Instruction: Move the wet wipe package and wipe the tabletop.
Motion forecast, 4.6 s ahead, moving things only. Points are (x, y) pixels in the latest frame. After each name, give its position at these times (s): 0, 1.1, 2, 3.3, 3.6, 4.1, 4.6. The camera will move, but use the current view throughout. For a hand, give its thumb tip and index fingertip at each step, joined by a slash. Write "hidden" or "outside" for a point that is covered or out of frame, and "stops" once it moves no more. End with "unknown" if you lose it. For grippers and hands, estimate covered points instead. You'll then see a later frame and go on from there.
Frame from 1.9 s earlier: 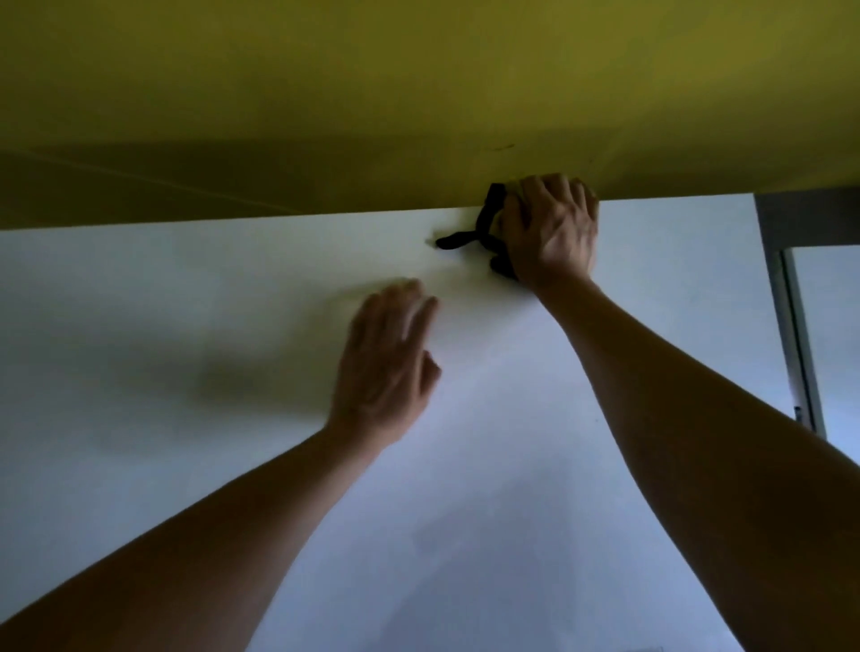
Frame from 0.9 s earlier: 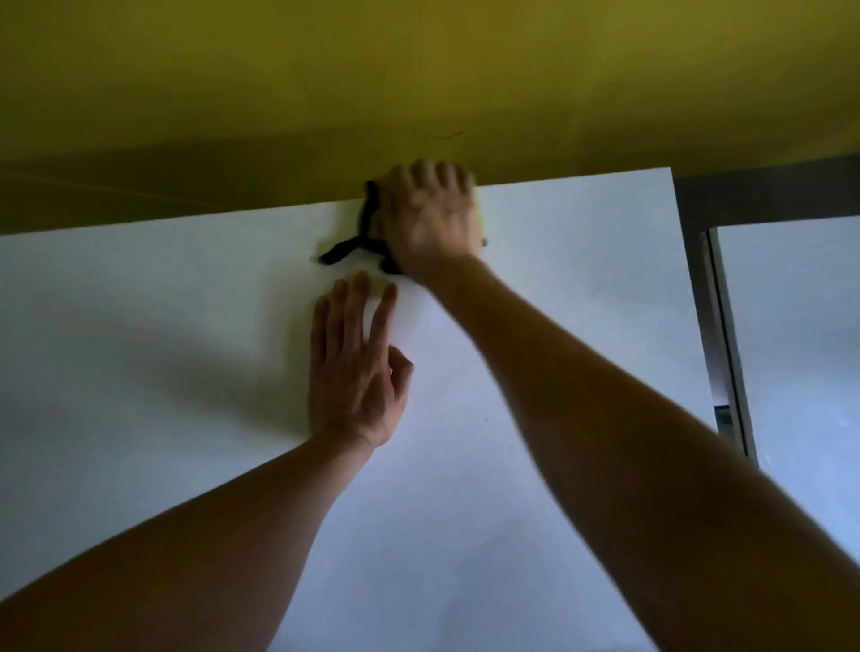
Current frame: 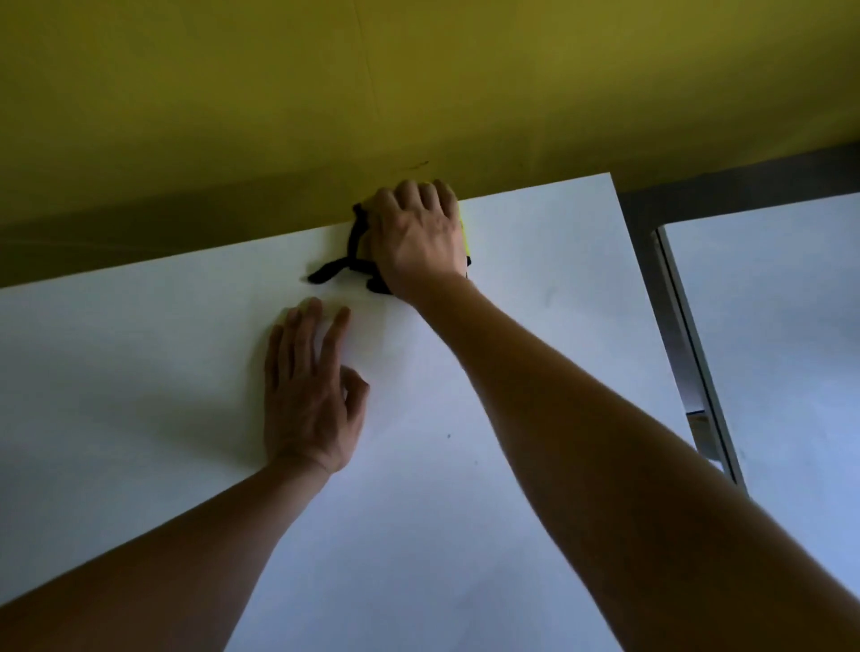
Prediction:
yellow cloth with black trim: (400, 242) (537, 292) (512, 421) outside outside outside outside
left hand: (342, 371)/(333, 309) (345, 371)/(333, 310) (388, 521)/(388, 452) outside (791, 627)/(784, 547) (779, 615)/(764, 544) outside
right hand: (373, 221)/(382, 211) (504, 315)/(507, 279) (494, 459)/(503, 392) outside outside (843, 644)/(846, 578) outside

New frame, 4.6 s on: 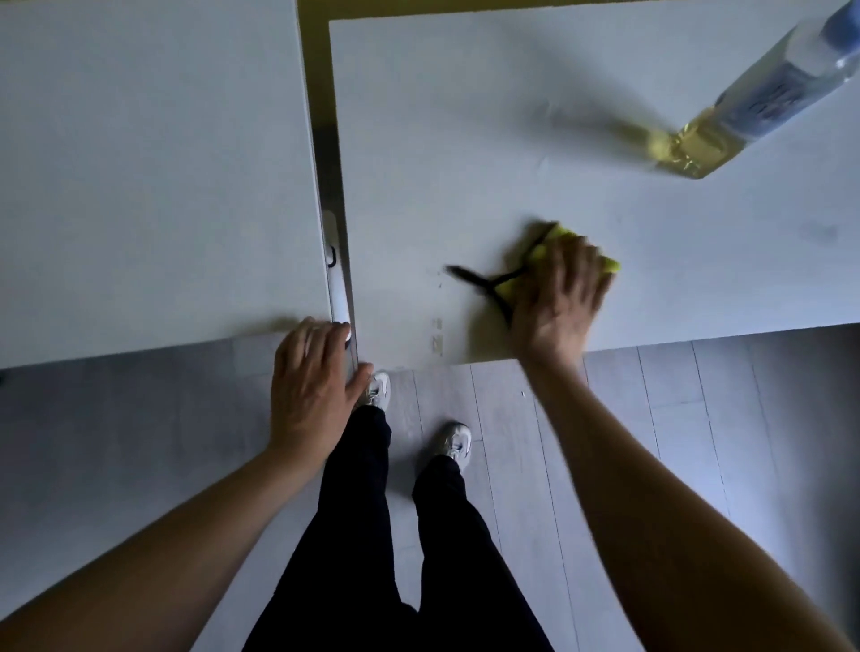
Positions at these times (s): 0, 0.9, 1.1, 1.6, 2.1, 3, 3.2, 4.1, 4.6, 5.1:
yellow cloth with black trim: (551, 273) (524, 247) (379, 240) (598, 194) (409, 163) (528, 127) (581, 124) (500, 93) (473, 58) (343, 33)
left hand: (359, 358)/(339, 331) (396, 355)/(396, 320) (395, 355)/(395, 321) (406, 281)/(398, 248) (400, 279)/(396, 246) (402, 276)/(396, 243) (402, 277)/(397, 243) (386, 216)/(383, 175) stops
right hand: (534, 282)/(555, 244) (500, 250)/(510, 222) (364, 252)/(354, 215) (585, 199)/(604, 167) (397, 176)/(393, 141) (505, 136)/(512, 102) (561, 126)/(572, 102) (483, 98)/(490, 71) (452, 69)/(458, 36) (324, 40)/(321, 13)

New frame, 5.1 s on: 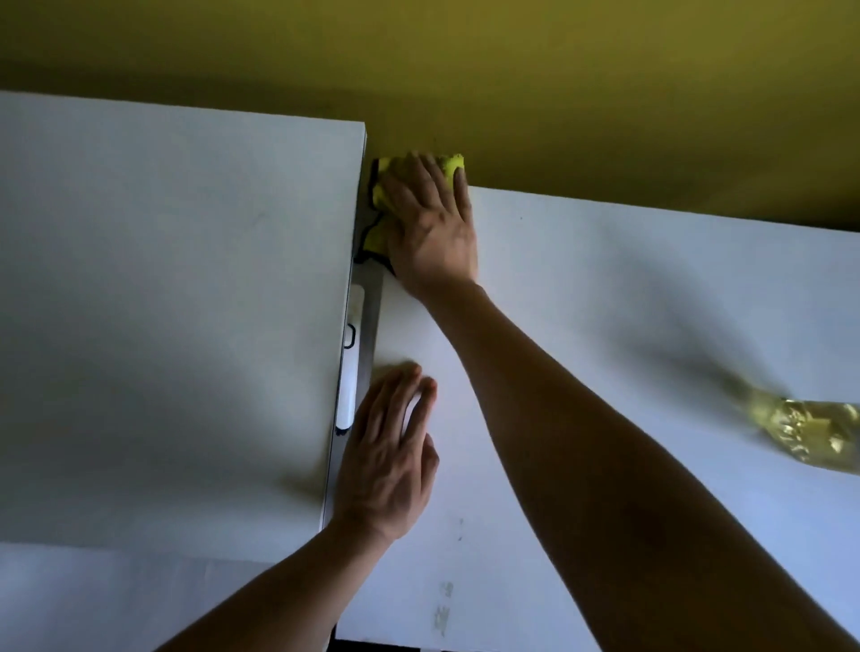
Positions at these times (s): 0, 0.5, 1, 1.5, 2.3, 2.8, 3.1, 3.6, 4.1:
yellow cloth with black trim: (411, 206) (675, 222) (617, 248) (627, 253) (577, 346) (615, 398) (720, 464) (559, 516) (758, 551)
left hand: (421, 429)/(424, 376) (420, 425)/(423, 375) (462, 396)/(457, 340) (504, 373)/(504, 318) (499, 374)/(501, 319) (500, 376)/(503, 322) (502, 380)/(504, 326) (502, 382)/(504, 328) (526, 394)/(524, 346)
right hand: (387, 215)/(390, 177) (650, 223)/(666, 194) (593, 259)/(601, 219) (601, 261)/(615, 229) (559, 360)/(565, 316) (591, 410)/(610, 369) (688, 474)/(707, 424) (543, 533)/(554, 484) (726, 558)/(751, 521)

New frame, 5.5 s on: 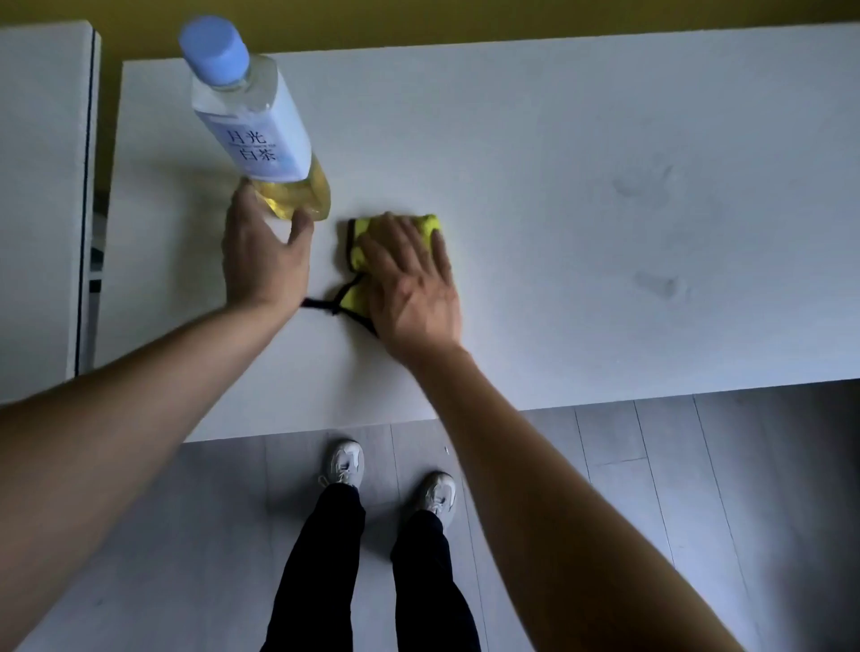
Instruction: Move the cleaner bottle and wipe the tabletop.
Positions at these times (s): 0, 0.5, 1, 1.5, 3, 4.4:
yellow cloth with black trim: (390, 263) (564, 285) (748, 318) (506, 315) (550, 190) (445, 102)
plastic bottle with blue cap and yellow liquid: (259, 130) (274, 144) stops
left hand: (302, 213)/(261, 197) (433, 289)/(449, 259) (423, 259)/(433, 220) (412, 253)/(420, 219) (413, 250)/(418, 205) (419, 171)/(397, 138)
right hand: (377, 280)/(377, 239) (538, 294)/(547, 264) (725, 324)/(744, 285) (492, 331)/(501, 283) (524, 201)/(537, 167) (422, 117)/(429, 87)

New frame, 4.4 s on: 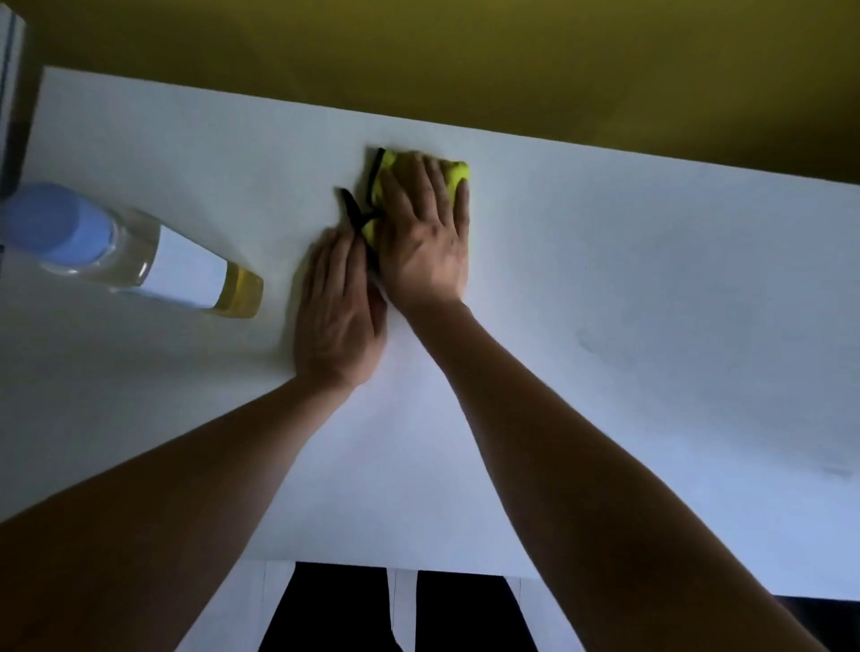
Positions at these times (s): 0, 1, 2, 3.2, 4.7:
yellow cloth with black trim: (414, 202) (438, 142) (677, 165) (605, 289) outside
left hand: (366, 280)/(350, 235) (418, 250)/(403, 199) (419, 248)/(408, 195) (413, 248)/(404, 199) (607, 379)/(625, 337)
right hand: (381, 218)/(399, 179) (428, 122)/(439, 114) (677, 142)/(677, 151) (582, 297)/(608, 254) outside

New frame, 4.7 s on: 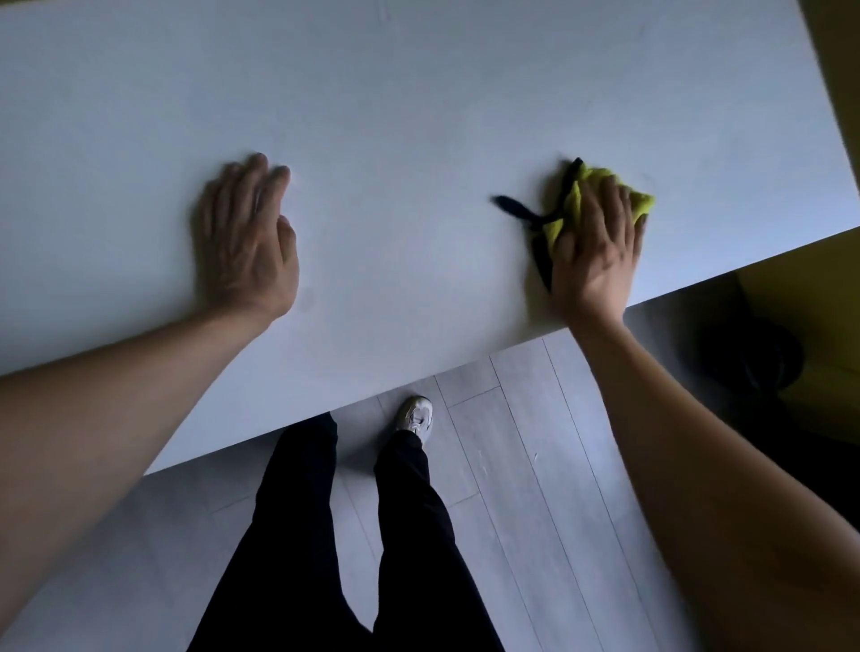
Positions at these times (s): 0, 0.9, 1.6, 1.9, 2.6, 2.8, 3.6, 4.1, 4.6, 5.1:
yellow cloth with black trim: (594, 218) (485, 208) (496, 133) (365, 155) (318, 96) (483, 33) outside outside outside outside
left hand: (272, 218)/(274, 169) (270, 214)/(253, 163) (268, 215)/(255, 162) (270, 215)/(258, 173) (245, 88)/(229, 39) (241, 86)/(229, 34) (244, 79)/(225, 32) stops
right hand: (572, 232)/(587, 186) (455, 225)/(480, 178) (463, 145)/(491, 105) (351, 179)/(342, 125) (294, 109)/(289, 63) (452, 42)/(470, 3) outside outside outside outside

